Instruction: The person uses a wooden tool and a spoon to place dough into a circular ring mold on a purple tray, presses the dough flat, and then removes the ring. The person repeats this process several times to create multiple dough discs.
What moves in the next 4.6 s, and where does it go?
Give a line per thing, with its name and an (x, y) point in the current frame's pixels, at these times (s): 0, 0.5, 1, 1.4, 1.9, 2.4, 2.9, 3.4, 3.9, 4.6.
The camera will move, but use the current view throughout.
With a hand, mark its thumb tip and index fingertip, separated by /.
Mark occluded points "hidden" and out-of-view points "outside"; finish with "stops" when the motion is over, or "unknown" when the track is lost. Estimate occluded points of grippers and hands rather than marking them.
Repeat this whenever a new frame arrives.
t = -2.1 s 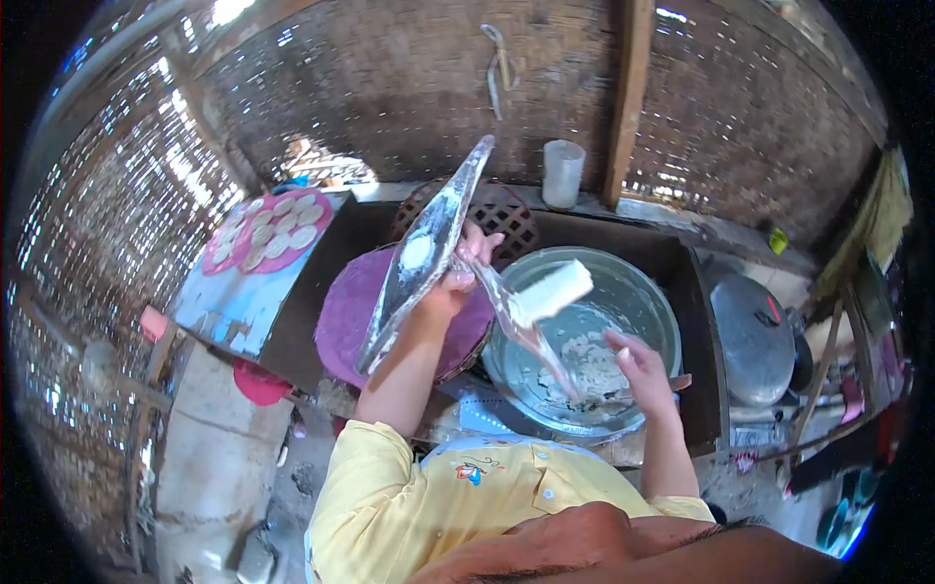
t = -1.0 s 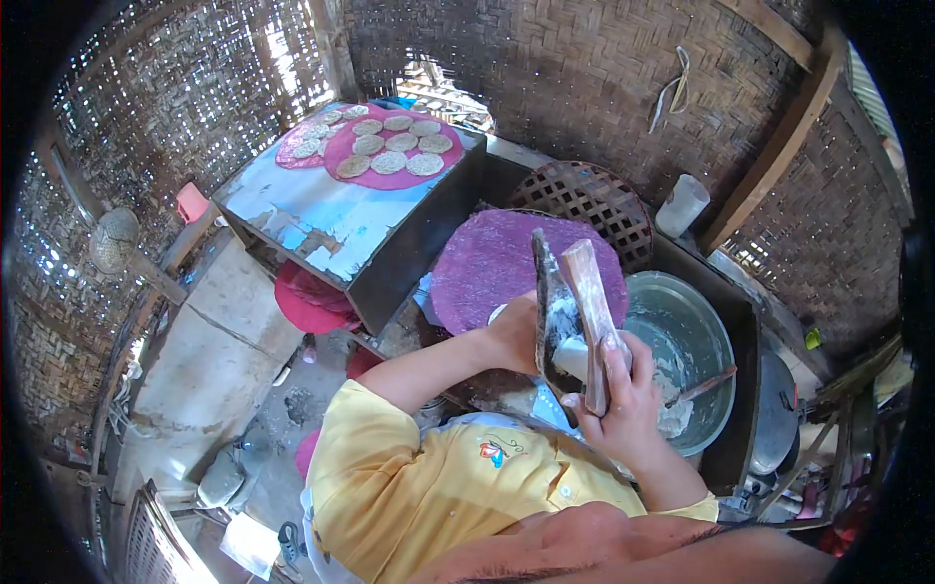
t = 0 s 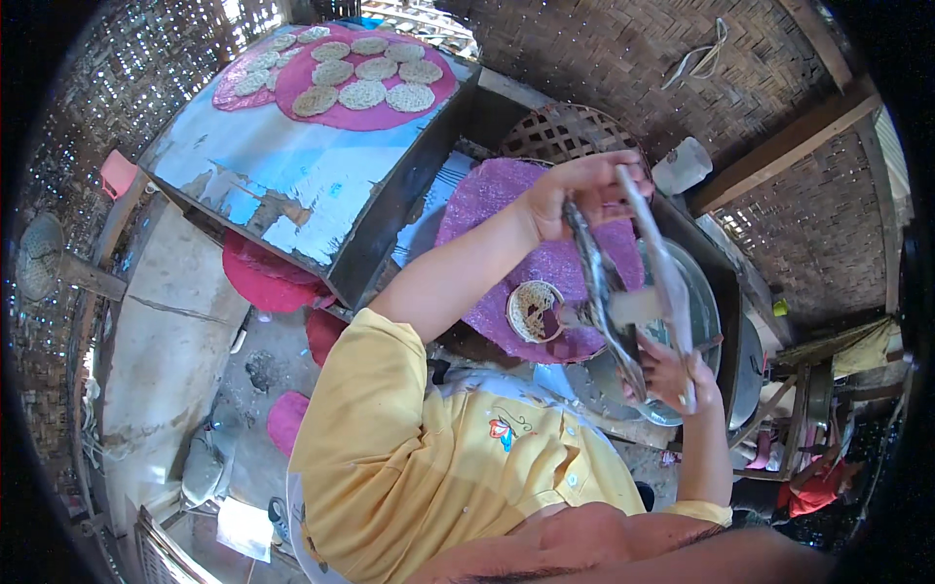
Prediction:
wooden press plunger with white peg: (665, 285) (617, 277) (595, 292) (611, 300) (508, 252) (349, 289) (351, 284) (349, 282) (353, 280) (386, 265)
dark wooden dough press base: (602, 299) (573, 285) (557, 302) (573, 309) (484, 307) (413, 304) (414, 296) (412, 293) (415, 292) (443, 293)
white ring mold: (536, 311) (536, 311) (536, 311) (536, 311) (536, 311) (536, 311) (536, 311) (537, 313) (540, 304) (495, 269)
left hand: (601, 167)/(634, 157) (524, 131)/(544, 162) (511, 144)/(523, 184) (521, 149)/(543, 190) (521, 275)/(520, 229) (419, 272)/(412, 238) (425, 267)/(419, 235) (420, 267)/(416, 236) (425, 267)/(422, 236) (422, 260)/(423, 229)
right hand: (702, 360)/(633, 338) (650, 336)/(618, 339) (627, 367)/(599, 361) (642, 380)/(617, 359) (590, 321)/(575, 287) (551, 322)/(539, 310) (564, 317)/(557, 306) (568, 312)/(575, 313) (569, 299)/(576, 303) (533, 266)/(540, 256)

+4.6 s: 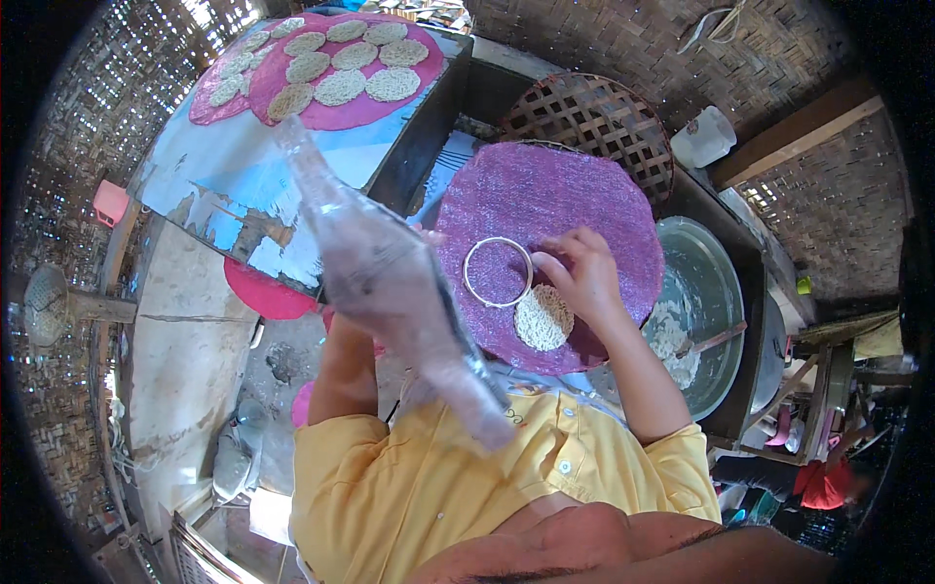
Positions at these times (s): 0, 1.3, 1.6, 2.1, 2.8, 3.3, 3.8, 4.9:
wooden press plunger with white peg: (380, 274) (541, 226) (557, 224) (537, 258) (563, 210) (311, 240) (285, 243) (278, 238)
dark wooden dough press base: (443, 299) (504, 248) (525, 242) (504, 271) (410, 259) (350, 252) (316, 252) (301, 250)
white ring mold: (498, 272) (498, 272) (498, 272) (498, 272) (498, 272) (497, 271) (498, 269) (598, 301)
left hand: (418, 265)/(416, 232) (375, 103)/(451, 90) (405, 103)/(472, 97) (393, 123)/(452, 132) (540, 247)/(541, 195) (358, 218)/(350, 213) (333, 213)/(334, 222) (329, 214)/(328, 221)
right hand: (539, 266)/(547, 251) (590, 259)/(570, 288) (605, 260)/(594, 280) (583, 293)/(581, 316) (608, 281)/(595, 250) (535, 265)/(546, 267) (533, 264)/(544, 263) (629, 310)/(634, 312)

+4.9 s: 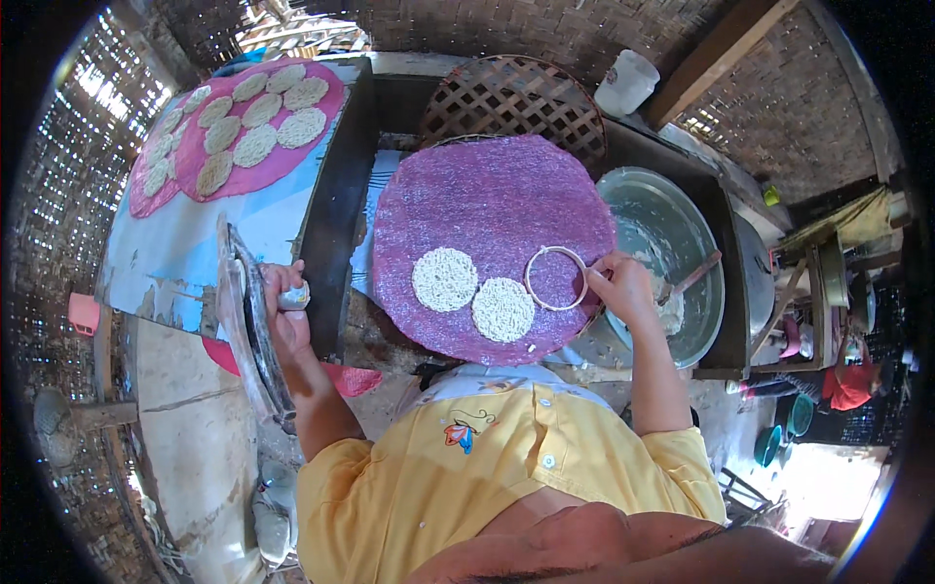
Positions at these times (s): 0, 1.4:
wooden press plunger with white peg: (234, 310) (396, 292)
left hand: (272, 273)/(274, 279) (418, 277)/(411, 267)
right hand: (591, 276)/(597, 277) (703, 309)/(711, 287)

